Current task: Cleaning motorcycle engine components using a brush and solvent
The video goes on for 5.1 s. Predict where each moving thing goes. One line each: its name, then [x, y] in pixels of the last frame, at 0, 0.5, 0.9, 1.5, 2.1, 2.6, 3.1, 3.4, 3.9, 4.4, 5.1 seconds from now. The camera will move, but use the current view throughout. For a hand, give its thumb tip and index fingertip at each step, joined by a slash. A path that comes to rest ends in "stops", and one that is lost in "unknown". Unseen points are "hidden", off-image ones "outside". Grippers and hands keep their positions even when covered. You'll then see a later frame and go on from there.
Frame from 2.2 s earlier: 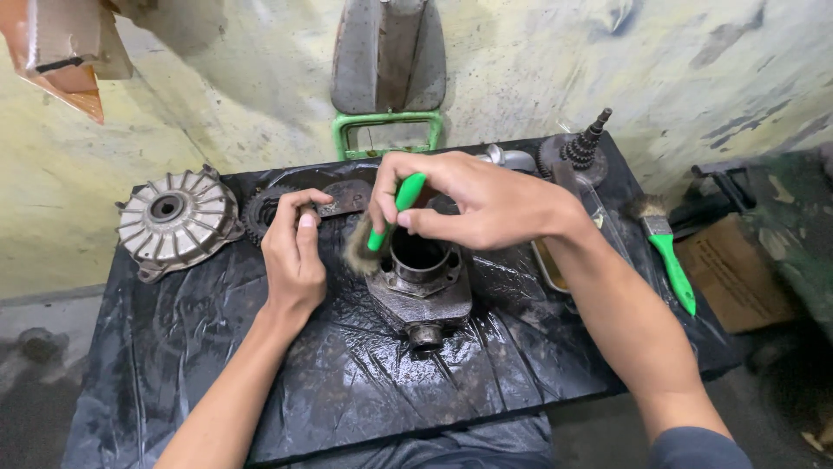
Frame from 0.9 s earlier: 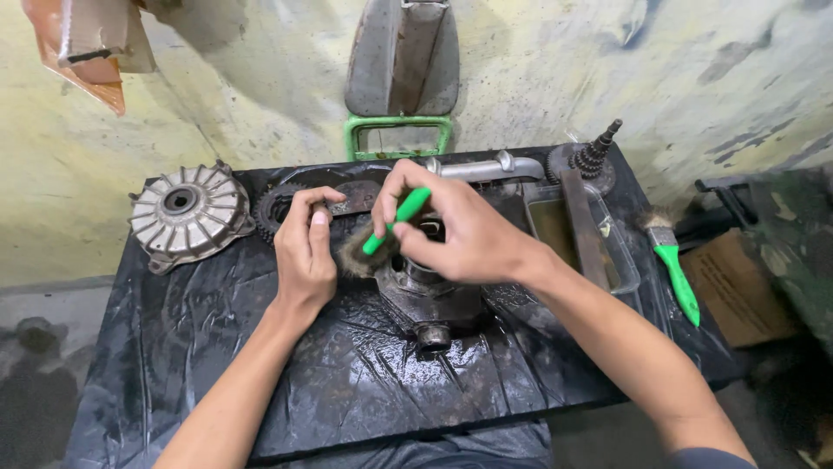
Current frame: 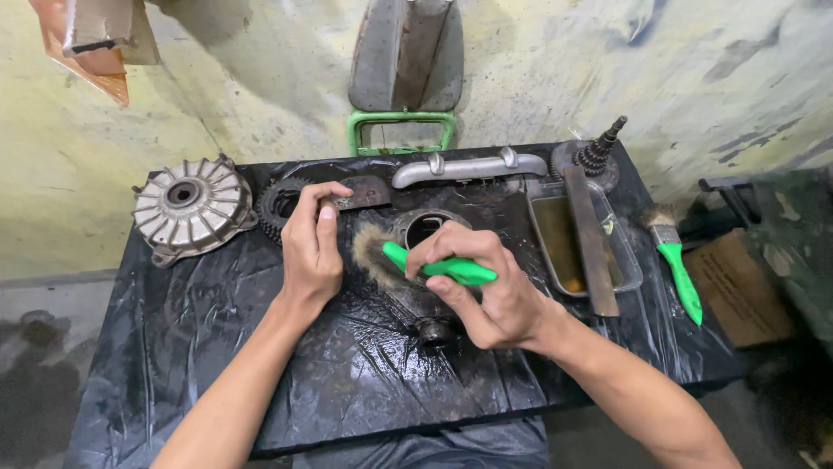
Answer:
green-handled paintbrush: [416, 263] [471, 277] [468, 279] [373, 278] [415, 279] [406, 251] [360, 271] [348, 267] [337, 262] [344, 253] [405, 243]
left hand: [323, 205]/[347, 192] [324, 207]/[348, 194] [322, 208]/[346, 193] [324, 207]/[344, 194] [321, 205]/[340, 195] [323, 206]/[341, 195] [316, 206]/[322, 185] [310, 202]/[317, 185] [291, 198]/[297, 180] [284, 201]/[285, 179] [311, 199]/[329, 191]
right hand: [429, 279]/[430, 265] [494, 261]/[485, 256] [471, 262]/[466, 256] [377, 292]/[366, 281] [404, 281]/[417, 280] [419, 261]/[410, 254] [365, 281]/[354, 263] [344, 273]/[346, 267] [337, 275]/[335, 263] [347, 259]/[343, 252] [438, 246]/[424, 232]

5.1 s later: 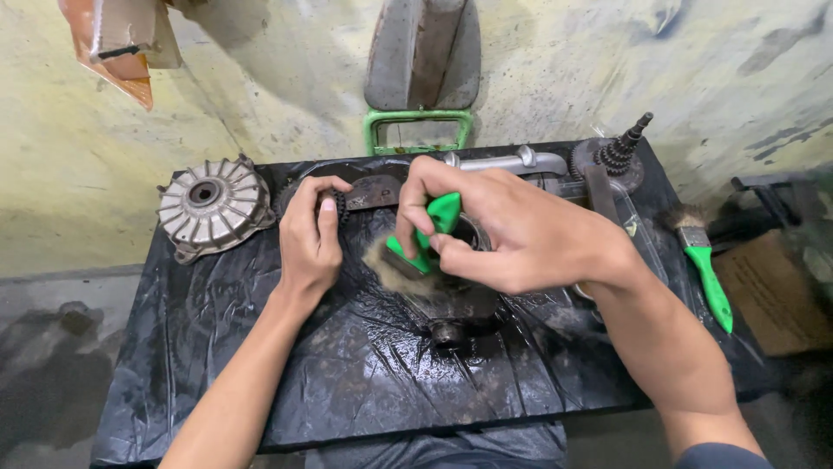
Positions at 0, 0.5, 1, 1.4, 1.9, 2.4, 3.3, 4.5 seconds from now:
green-handled paintbrush: [416, 245] [419, 249] [454, 266] [465, 256] [439, 252] [423, 251] [455, 261] [502, 242]
left hand: [326, 199]/[344, 191] [333, 204]/[353, 196] [333, 204]/[355, 197] [337, 206]/[358, 197] [337, 206]/[359, 200] [338, 206]/[360, 200] [341, 206]/[364, 206] [342, 206]/[365, 207]
right hand: [451, 248]/[436, 234] [454, 251]/[437, 242] [462, 254]/[450, 250] [463, 241]/[456, 245] [455, 249]/[438, 245] [453, 254]/[433, 251] [475, 251]/[464, 254] [491, 221]/[476, 218]

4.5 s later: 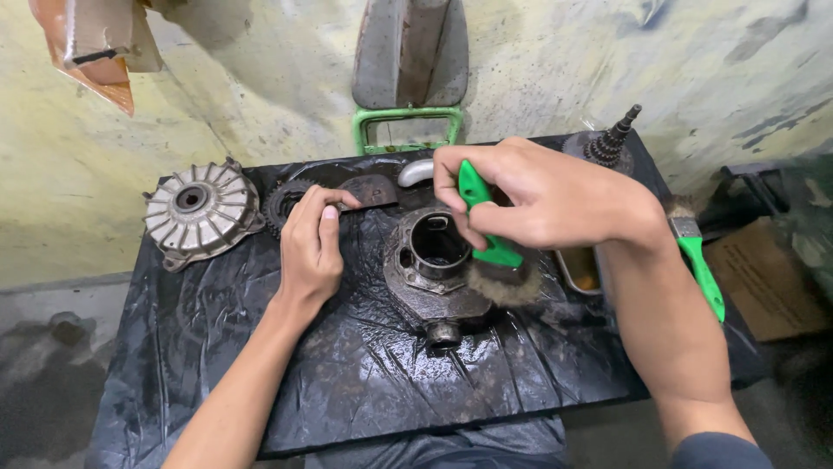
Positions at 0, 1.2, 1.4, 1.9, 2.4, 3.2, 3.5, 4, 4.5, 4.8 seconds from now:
green-handled paintbrush: [492, 240] [394, 243] [392, 224] [407, 254] [397, 244] [397, 220] [401, 245] [401, 238] [401, 221] [407, 210]
right hand: [480, 219]/[465, 216] [404, 246]/[392, 245] [407, 237]/[401, 237] [416, 246]/[412, 244] [407, 247]/[395, 251] [408, 232]/[397, 233] [407, 245]/[394, 242] [406, 242]/[399, 239] [403, 231]/[397, 228] [407, 209]/[402, 200]

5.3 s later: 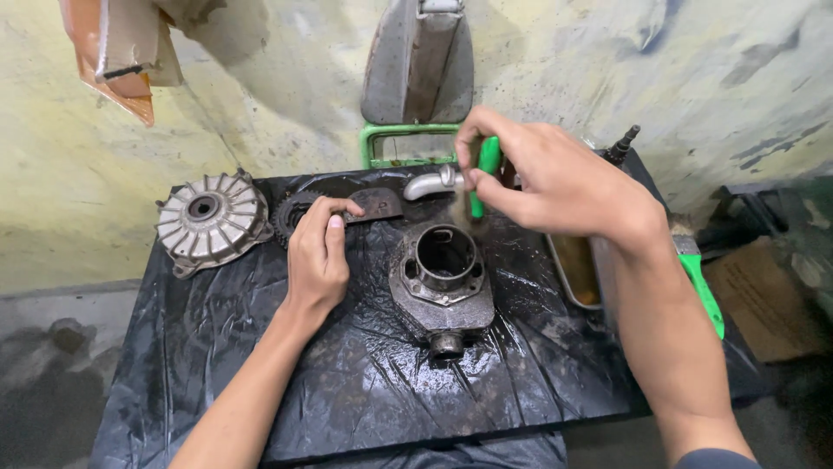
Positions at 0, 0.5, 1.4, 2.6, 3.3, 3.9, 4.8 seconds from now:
green-handled paintbrush: [478, 190] [474, 184] [512, 195] [524, 217] [523, 247] [533, 275] [530, 232]
right hand: [475, 179]/[467, 164] [474, 173]/[463, 163] [515, 175]/[493, 175] [521, 190]/[505, 195] [516, 223]/[507, 236] [537, 258]/[523, 278] [526, 214]/[516, 225]

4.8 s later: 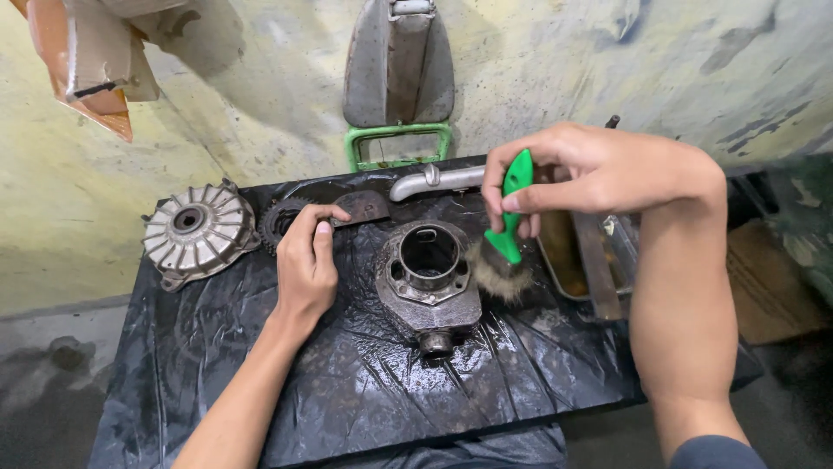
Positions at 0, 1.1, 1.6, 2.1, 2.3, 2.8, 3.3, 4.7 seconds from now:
green-handled paintbrush: [506, 227] [503, 217] [502, 209] [504, 222] [498, 184] [486, 176] [462, 166] [403, 192]
right hand: [501, 209]/[493, 221] [498, 186]/[485, 201] [499, 178]/[485, 192] [504, 191]/[484, 206] [500, 155]/[485, 159] [487, 144]/[477, 149] [466, 133]/[459, 136] [408, 169]/[392, 166]

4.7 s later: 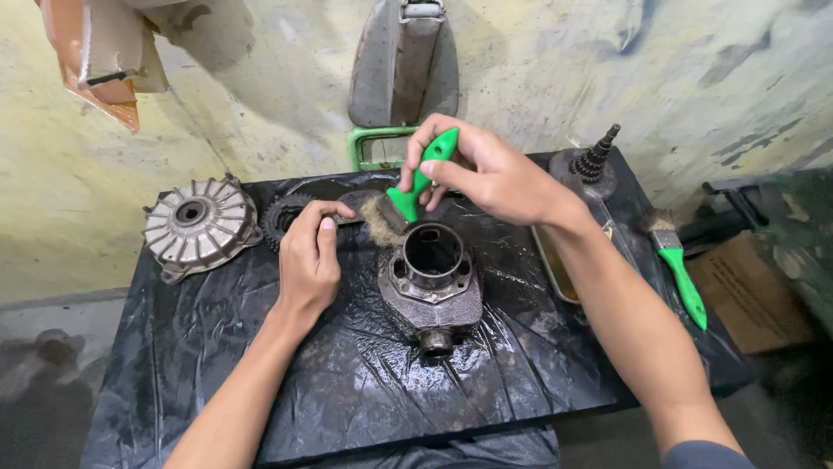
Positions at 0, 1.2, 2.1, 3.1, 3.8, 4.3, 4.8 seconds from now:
green-handled paintbrush: [411, 190] [375, 220] [392, 186] [378, 211] [380, 214] [380, 218] [375, 220]
left hand: [324, 218]/[350, 215] [305, 214]/[329, 202] stops
right hand: [418, 168]/[401, 165] [369, 188]/[355, 172] [386, 175]/[374, 161] [375, 190]/[362, 177] [383, 183]/[370, 174] [374, 189]/[364, 174] [364, 209]/[352, 195]

